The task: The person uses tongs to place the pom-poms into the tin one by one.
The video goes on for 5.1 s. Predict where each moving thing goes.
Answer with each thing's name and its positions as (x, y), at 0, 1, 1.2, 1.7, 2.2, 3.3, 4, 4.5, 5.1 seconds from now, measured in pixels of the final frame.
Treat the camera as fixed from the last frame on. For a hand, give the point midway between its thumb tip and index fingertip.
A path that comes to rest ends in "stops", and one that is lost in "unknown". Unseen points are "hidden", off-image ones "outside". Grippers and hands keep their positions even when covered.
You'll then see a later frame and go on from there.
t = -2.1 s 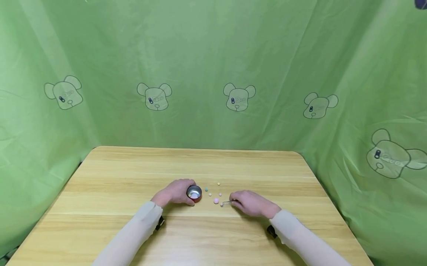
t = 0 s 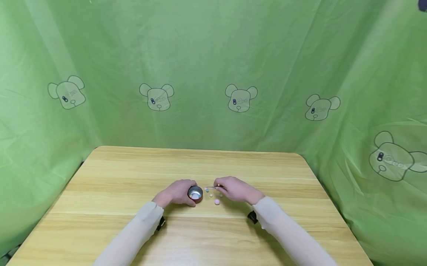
metal tweezers: (213, 188) (207, 190) (206, 190) (206, 191) (209, 190) (228, 191) stops
small lilac pom-pom: (206, 188) (200, 192) (199, 193) (199, 193) hidden hidden hidden hidden hidden
right hand: (226, 188) (219, 189) (218, 190) (218, 191) (221, 191) (239, 191) (241, 194) stops

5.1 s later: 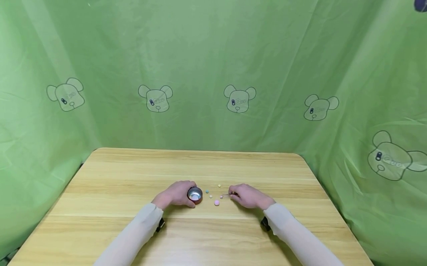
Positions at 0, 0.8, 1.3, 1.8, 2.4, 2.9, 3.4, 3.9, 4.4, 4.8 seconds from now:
metal tweezers: (229, 195) (228, 190) (226, 189) (222, 187) (213, 186) (206, 189) (204, 189) (204, 188) (207, 188) (215, 189)
small pale pink pom-pom: (222, 197) (221, 192) (219, 190) (215, 187) (206, 189) (200, 192) (197, 192) hidden hidden hidden
right hand: (240, 196) (240, 191) (238, 189) (234, 187) (224, 187) (218, 190) (216, 189) (216, 188) (220, 188) (227, 189)

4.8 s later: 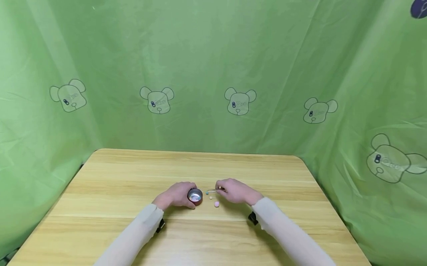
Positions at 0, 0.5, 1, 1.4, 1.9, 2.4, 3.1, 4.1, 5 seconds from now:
metal tweezers: (215, 190) (225, 191) (227, 195) (226, 198) (226, 199) (225, 200) (225, 200) (225, 192) (218, 187)
large pink pom-pom: (217, 204) (217, 204) (217, 204) (217, 204) (217, 204) (217, 204) (217, 204) (217, 195) (210, 189)
right hand: (227, 190) (235, 192) (239, 195) (238, 198) (238, 200) (237, 201) (236, 202) (236, 194) (229, 188)

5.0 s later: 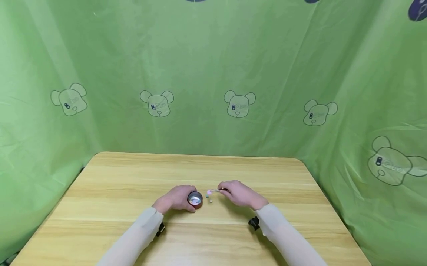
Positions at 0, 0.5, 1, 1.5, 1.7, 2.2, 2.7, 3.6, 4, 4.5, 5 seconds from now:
metal tweezers: (218, 190) (212, 190) (207, 193) (206, 192) (205, 193) (205, 194) (205, 193) (207, 193) (209, 193) (215, 190) (226, 187)
large pink pom-pom: (209, 192) (204, 193) (200, 196) stops
right hand: (229, 191) (224, 191) (220, 193) (219, 193) (218, 193) (217, 193) (217, 193) (219, 193) (221, 193) (226, 191) (237, 188)

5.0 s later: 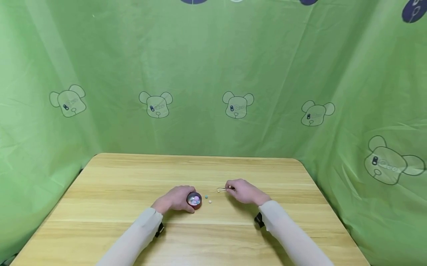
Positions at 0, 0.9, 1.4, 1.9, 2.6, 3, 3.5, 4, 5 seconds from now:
metal tweezers: (225, 188) (226, 189) (226, 189) (227, 190) (227, 191) (226, 190) (225, 190) (223, 189) (215, 190)
small yellow pom-pom: (219, 191) (219, 191) (219, 191) (219, 191) (219, 191) (220, 191) (218, 191) (216, 190) (208, 191)
right hand: (236, 189) (237, 190) (237, 190) (237, 191) (237, 191) (237, 191) (236, 190) (234, 190) (226, 190)

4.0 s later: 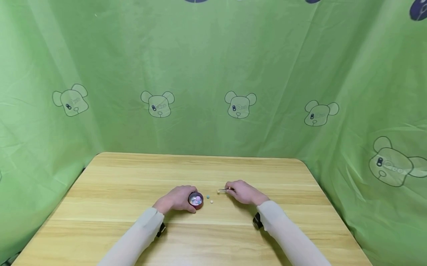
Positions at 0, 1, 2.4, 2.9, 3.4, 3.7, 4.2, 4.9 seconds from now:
metal tweezers: (225, 189) (217, 190) (207, 195) (207, 196) (207, 197) (208, 196) (215, 194) (219, 199)
small yellow pom-pom: (218, 191) (210, 191) (200, 197) (200, 198) (200, 199) hidden hidden hidden
right hand: (236, 191) (228, 191) (219, 196) (218, 196) (219, 196) (220, 196) (227, 194) (231, 199)

